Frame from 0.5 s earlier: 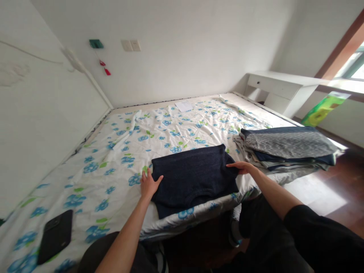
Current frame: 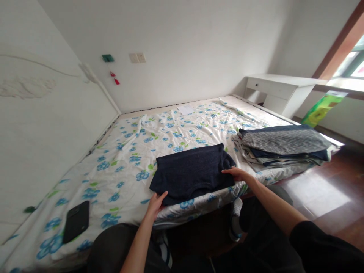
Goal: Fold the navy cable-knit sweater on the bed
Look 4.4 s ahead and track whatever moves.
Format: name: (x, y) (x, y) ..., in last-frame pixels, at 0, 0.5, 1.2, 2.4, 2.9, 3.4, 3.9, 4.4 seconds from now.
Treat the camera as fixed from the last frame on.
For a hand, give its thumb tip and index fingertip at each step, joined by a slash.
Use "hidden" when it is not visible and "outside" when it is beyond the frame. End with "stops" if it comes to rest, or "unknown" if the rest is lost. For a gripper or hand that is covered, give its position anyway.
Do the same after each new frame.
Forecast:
left hand: (170, 190)/(166, 190) (160, 199)/(156, 197) (179, 195)/(184, 198) (183, 197)/(176, 204) (185, 197)/(194, 197) (169, 182)/(170, 177) (170, 171)/(170, 170) (170, 172)/(165, 162)
right hand: (220, 172)/(225, 170) (228, 171)/(231, 163) (211, 191)/(208, 188) (214, 192)/(214, 192) (208, 192)/(199, 193) (199, 193)/(202, 194) (181, 167)/(180, 162) (184, 161)/(185, 154)

